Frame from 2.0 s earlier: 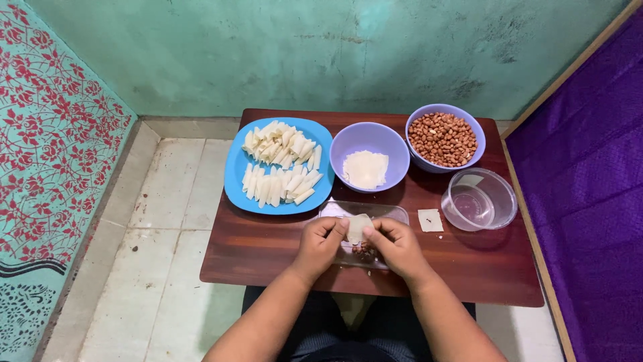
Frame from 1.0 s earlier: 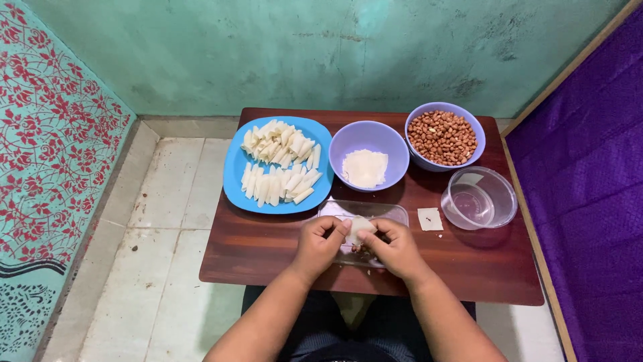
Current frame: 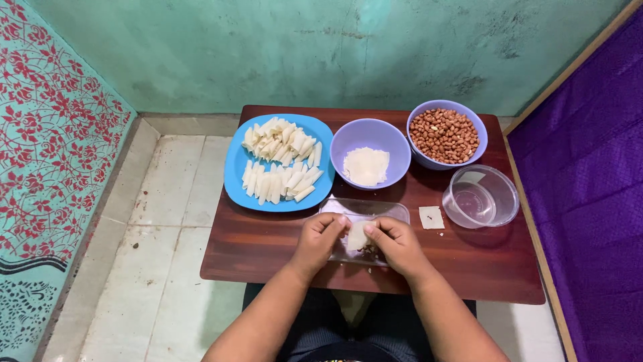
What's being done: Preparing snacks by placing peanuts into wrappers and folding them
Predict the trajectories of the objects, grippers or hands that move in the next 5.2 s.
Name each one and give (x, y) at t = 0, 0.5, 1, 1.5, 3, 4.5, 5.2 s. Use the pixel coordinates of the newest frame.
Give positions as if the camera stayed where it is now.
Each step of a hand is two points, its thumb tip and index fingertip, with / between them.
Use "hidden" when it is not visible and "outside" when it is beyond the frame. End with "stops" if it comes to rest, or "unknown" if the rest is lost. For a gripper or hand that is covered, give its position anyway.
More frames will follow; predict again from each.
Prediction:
pale square pastry wrapper: (357, 235) (354, 233) (365, 223) (358, 221) (360, 232) (360, 226) (360, 222)
left hand: (345, 218)/(350, 229) (347, 219)/(350, 230) (348, 218)/(350, 207) (356, 224)/(355, 216) (358, 223)/(356, 224) (352, 218)/(357, 220) (344, 213)/(350, 217)
right hand: (365, 228)/(366, 240) (363, 228)/(363, 234) (372, 230)/(371, 225) (360, 240)/(366, 200) (366, 224)/(365, 231) (368, 221)/(368, 225) (375, 221)/(371, 229)

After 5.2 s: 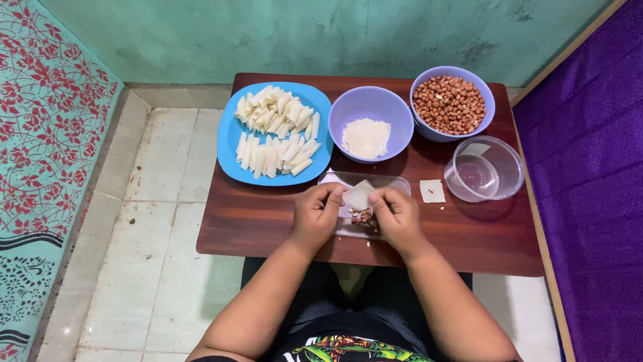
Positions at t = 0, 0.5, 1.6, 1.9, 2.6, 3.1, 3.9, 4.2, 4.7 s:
pale square pastry wrapper: (358, 195) (357, 192) (347, 186) (347, 185) (350, 188) (350, 187) (353, 186) stops
left hand: (340, 185)/(347, 189) (355, 201)/(347, 205) (346, 191)/(344, 186) (347, 191)/(345, 186) (349, 194)/(347, 190) (349, 194)/(347, 189) (344, 193)/(346, 202) (346, 192)/(348, 203) (356, 202)/(357, 194)
right hand: (372, 194)/(369, 203) (367, 195)/(365, 200) (395, 222)/(392, 215) (383, 224)/(382, 220) (376, 219)/(376, 215) (371, 216)/(373, 211) (365, 212)/(372, 211) (368, 214)/(371, 212) (357, 206)/(359, 204)

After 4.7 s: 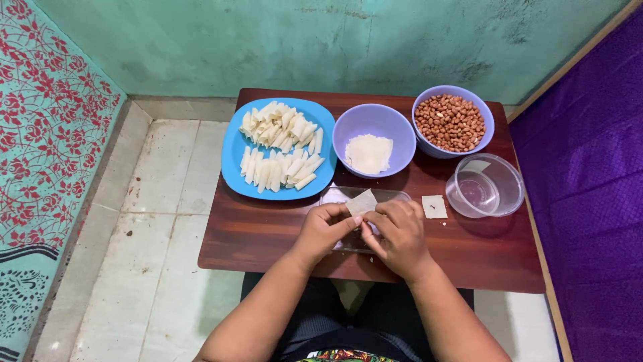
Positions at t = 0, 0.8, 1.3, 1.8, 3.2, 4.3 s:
pale square pastry wrapper: (362, 203) (360, 203) (359, 210) (359, 205) (360, 216) (360, 215)
left hand: (362, 218)/(363, 210) (358, 217)/(357, 214) (358, 218)/(359, 208) (356, 213)/(358, 207) (364, 235)/(365, 218) (355, 212)/(362, 210)

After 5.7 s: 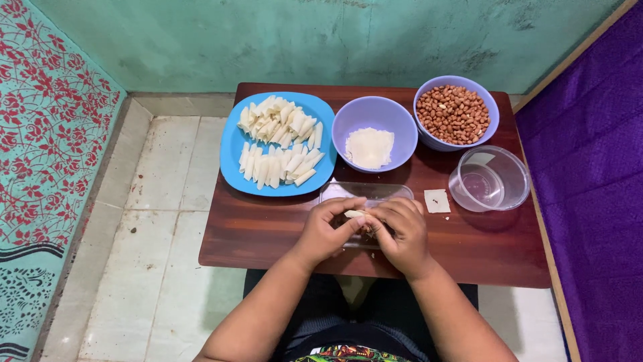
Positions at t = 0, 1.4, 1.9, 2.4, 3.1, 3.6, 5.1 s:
pale square pastry wrapper: (357, 214) (368, 214) (363, 218) (373, 211) (370, 206) (375, 211) (365, 212)
left hand: (365, 220)/(364, 201) (363, 219)/(364, 214) (369, 222)/(368, 216) (359, 214)/(361, 210) (355, 209)/(357, 207) (363, 213)/(365, 208) (365, 224)/(366, 211)
right hand: (365, 218)/(367, 211) (374, 214)/(373, 211) (368, 218)/(369, 213) (392, 203)/(393, 199) (394, 201)/(397, 195) (373, 217)/(374, 209) (367, 218)/(373, 215)

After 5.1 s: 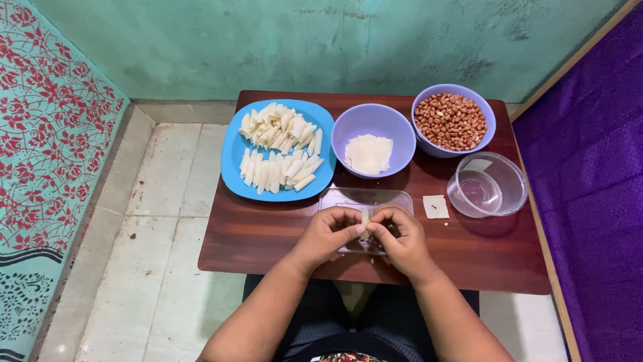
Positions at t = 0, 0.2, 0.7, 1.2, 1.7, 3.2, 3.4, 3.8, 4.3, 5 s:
pale square pastry wrapper: (366, 218) (364, 220) (362, 220) (364, 219) (361, 221) (367, 227) (376, 227) (373, 222) (371, 222) (370, 228)
right hand: (368, 225)/(373, 222) (370, 223)/(372, 222) (367, 227)/(366, 222) (367, 230)/(369, 221) (364, 229)/(367, 219) (367, 232)/(370, 222) (369, 234)/(371, 220) (374, 233)/(387, 201) (373, 230)/(383, 198) (375, 234)/(380, 198)

